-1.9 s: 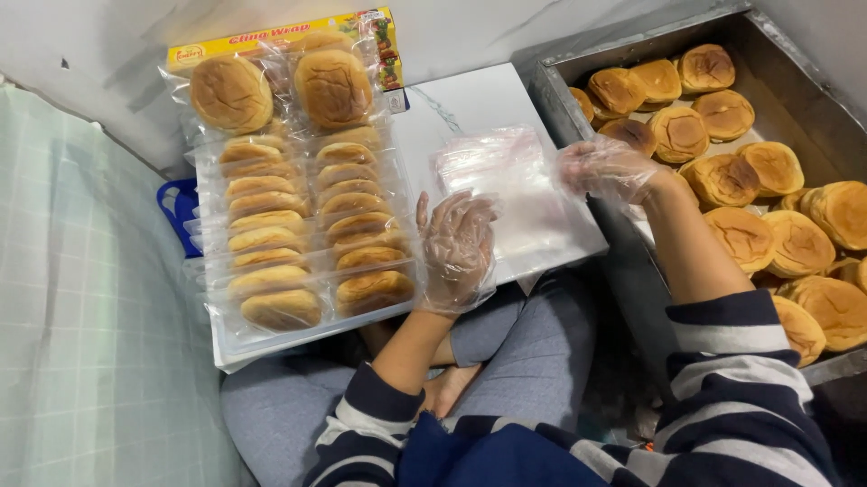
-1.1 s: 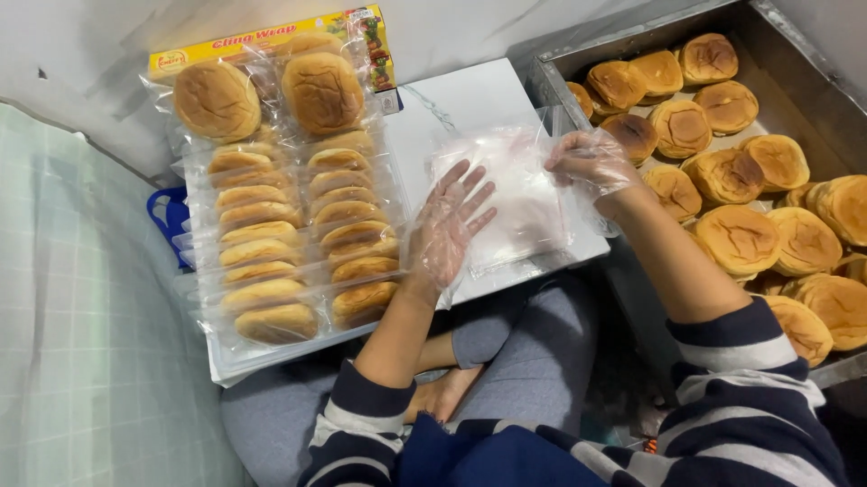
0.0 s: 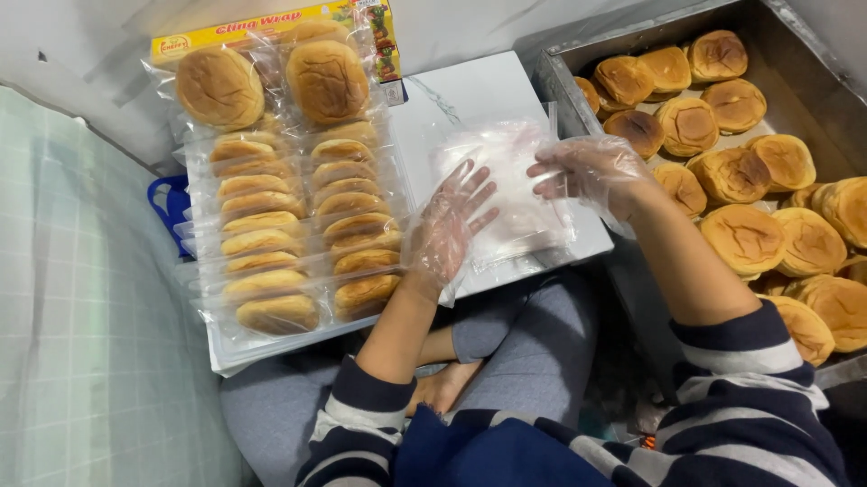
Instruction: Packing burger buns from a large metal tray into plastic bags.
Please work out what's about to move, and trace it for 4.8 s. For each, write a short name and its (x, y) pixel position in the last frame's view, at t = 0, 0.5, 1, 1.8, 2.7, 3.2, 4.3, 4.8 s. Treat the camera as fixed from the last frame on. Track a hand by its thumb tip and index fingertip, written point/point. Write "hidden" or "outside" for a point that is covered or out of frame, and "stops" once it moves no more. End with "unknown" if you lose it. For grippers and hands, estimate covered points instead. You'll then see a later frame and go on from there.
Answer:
clear plastic bag: (499, 192) (508, 190) (497, 190) (502, 197) (502, 207) (490, 222) (447, 213) (412, 229)
left hand: (450, 182)/(469, 160) (447, 176)/(467, 152) (426, 156)/(445, 138) (434, 164)/(475, 142) (451, 179)/(477, 151) (437, 174)/(466, 162) (400, 164)/(414, 169) (395, 171)/(407, 173)
right hand: (566, 154)/(544, 152) (592, 126)/(535, 135) (589, 141)/(535, 132) (568, 153)/(502, 167) (555, 157)/(486, 187) (537, 167)/(473, 192) (617, 118)/(546, 123) (734, 122)/(736, 136)

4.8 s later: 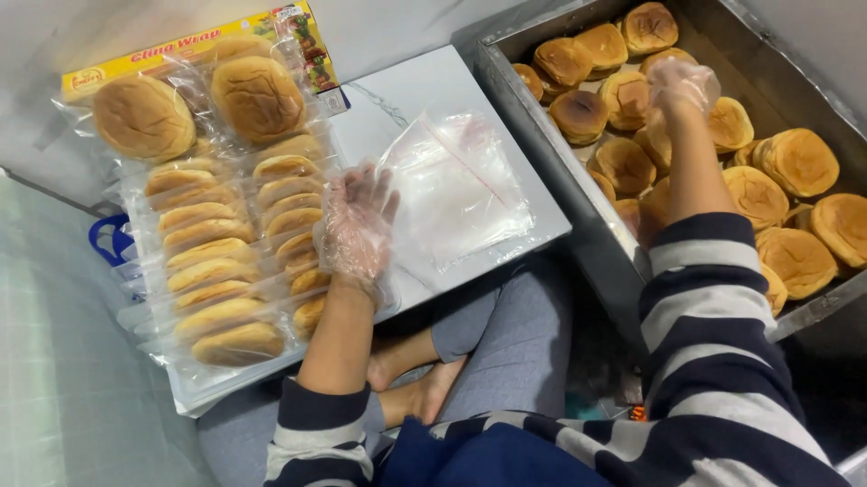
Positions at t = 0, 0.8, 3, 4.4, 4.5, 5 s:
clear plastic bag: (366, 237) (365, 228) (418, 197) (374, 168) (369, 172) (273, 178)
golden burger bun: (627, 97) (626, 71) (414, 186) (342, 193) (334, 195) (234, 222)
left hand: (338, 181)/(350, 182) (341, 177)/(355, 179) (356, 171)/(409, 170) (320, 176)/(324, 175) (322, 180)/(327, 174) (232, 222)/(231, 183)
right hand: (665, 79)/(670, 93) (627, 71)/(640, 85) (469, 151)/(459, 143) (449, 182)/(429, 169) (428, 173)/(413, 170) (339, 142)/(340, 151)

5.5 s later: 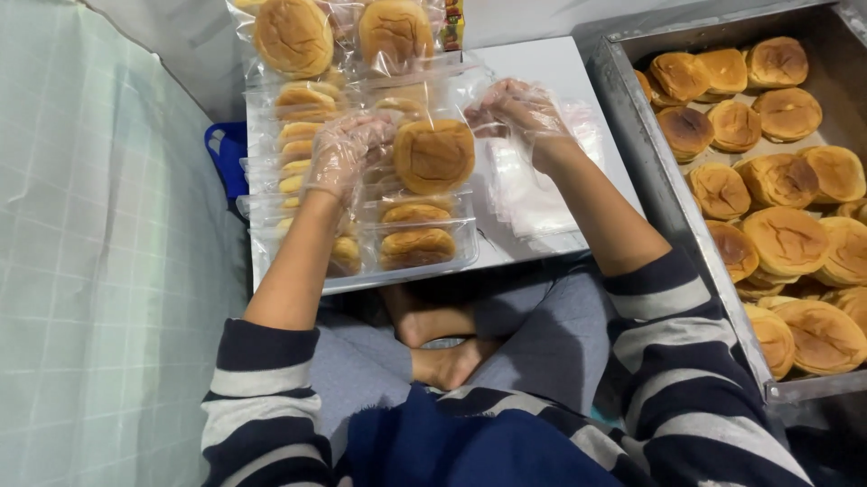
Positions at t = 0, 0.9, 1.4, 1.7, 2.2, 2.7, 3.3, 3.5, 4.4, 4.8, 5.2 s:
clear plastic bag: (431, 135) (400, 131) (401, 133) (400, 136) (399, 133) (383, 120) (300, 54) (307, 58) (311, 75) stops
golden burger bun: (433, 156) (400, 141) (401, 145) (400, 148) (400, 144) (384, 130) (300, 55) (308, 61) (311, 78) stops
left hand: (385, 126)/(383, 116) (334, 128)/(325, 132) (327, 132)/(333, 131) (323, 142)/(333, 141) (346, 150)/(353, 130) (305, 126)/(300, 127) (198, 23)/(201, 31) (214, 28)/(220, 37) (225, 48)/(235, 62) (226, 51)/(216, 41) (336, 60)/(329, 37)
right hand: (489, 97)/(486, 102) (455, 107)/(462, 103) (451, 105)/(444, 96) (447, 117)/(443, 110) (447, 107)/(448, 114) (424, 92)/(426, 95) (335, 5)/(334, 17) (340, 4)/(337, 13) (353, 22)/(347, 20) outside (589, 87)/(588, 88)

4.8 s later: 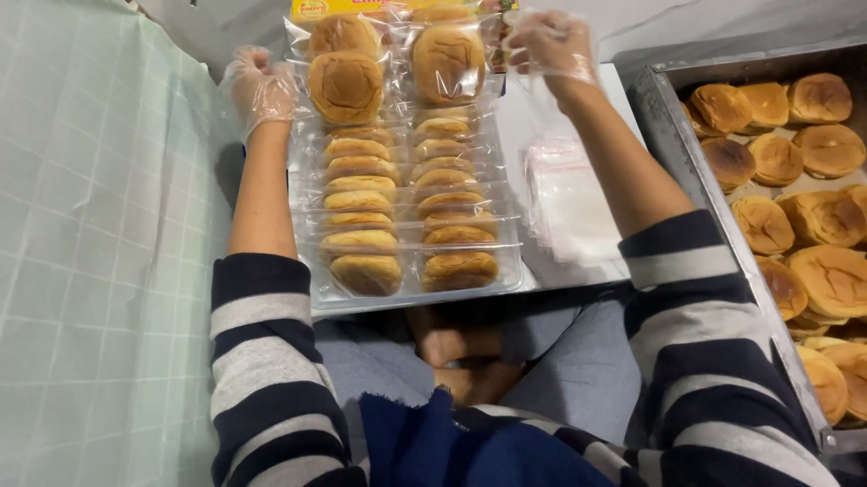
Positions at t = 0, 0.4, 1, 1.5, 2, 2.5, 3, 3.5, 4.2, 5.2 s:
clear plastic bag: hidden (597, 198) (597, 198) (597, 198) (597, 198) (597, 198) (597, 198) (602, 203) (605, 208) (610, 217)
left hand: (279, 68)/(269, 58) (398, 87)/(394, 66) (645, 267)/(653, 242) (632, 251)/(625, 226) (625, 248)/(618, 229) (636, 263)/(623, 231) (634, 256)/(623, 233) (629, 258)/(625, 247) (614, 251)/(623, 236) (636, 190)/(591, 158)
right hand: (523, 30)/(517, 28) (643, 122)/(640, 122) (692, 180)/(685, 179) (694, 192)/(692, 188) (696, 188)/(691, 186) (693, 190)/(685, 186) (688, 191)/(685, 188) (692, 190)/(690, 188) (685, 198)/(682, 192) (670, 208)/(680, 194)

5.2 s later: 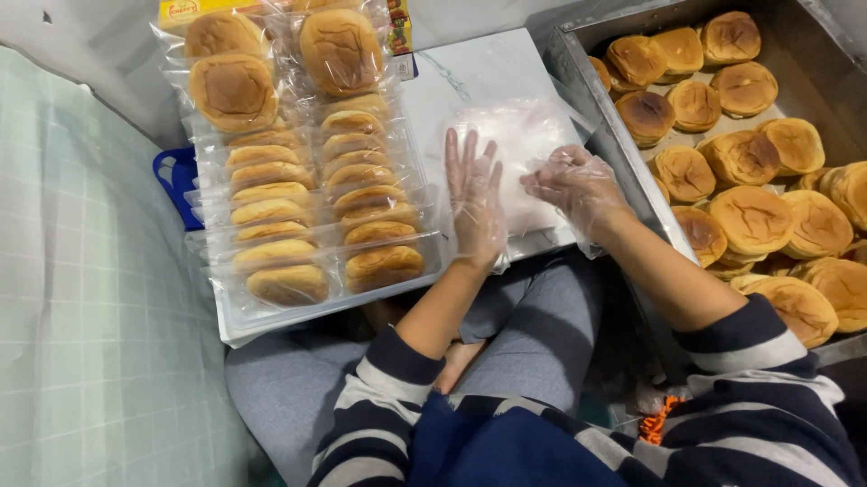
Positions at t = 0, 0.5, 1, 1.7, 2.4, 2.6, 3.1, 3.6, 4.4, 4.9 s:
clear plastic bag: (518, 187) (514, 195) (512, 196) (507, 188) (504, 191) (504, 193) (507, 195) (510, 194) (510, 169) (511, 185)
left hand: (486, 157)/(450, 130) (451, 165)/(472, 147) (458, 168)/(477, 152) (445, 159)/(478, 145) (441, 158)/(474, 142) (457, 172)/(481, 147) (470, 166)/(493, 140) (469, 148)/(496, 123) (446, 147)/(464, 137) (463, 159)/(483, 151)
right hand: (550, 170)/(559, 154) (562, 167)/(554, 149) (562, 168)/(565, 162) (593, 149)/(539, 155) (579, 158)/(519, 158) (583, 158)/(534, 172) (593, 160)/(528, 160) (582, 169)/(528, 160) (589, 176)/(554, 135) (593, 156)/(526, 152)

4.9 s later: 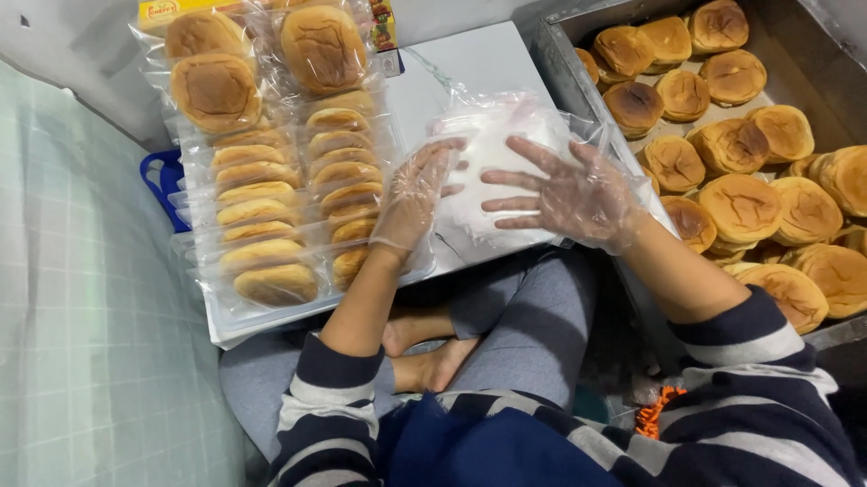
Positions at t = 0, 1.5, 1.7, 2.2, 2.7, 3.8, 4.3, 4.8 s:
clear plastic bag: (494, 176) (486, 224) (461, 218) (360, 214) (366, 210) (366, 214) (362, 207) (359, 207)
browned burger bun: (685, 223) (685, 223) (685, 223) (685, 223) (685, 223) (678, 232) (719, 147) (664, 107)
left hand: (445, 152)/(465, 142) (458, 152)/(471, 132) (414, 140)/(437, 142) (333, 155)/(350, 143) (332, 155)/(353, 142) (338, 155)/(358, 147) (334, 153)/(354, 144) (326, 154)/(347, 143)
right hand: (574, 145)/(509, 143) (554, 164)/(478, 181) (574, 140)/(493, 166) (805, 62)/(747, 24) (789, 98)/(774, 103) (657, 234)/(675, 221) (730, 135)/(744, 134) (708, 96)/(712, 86)

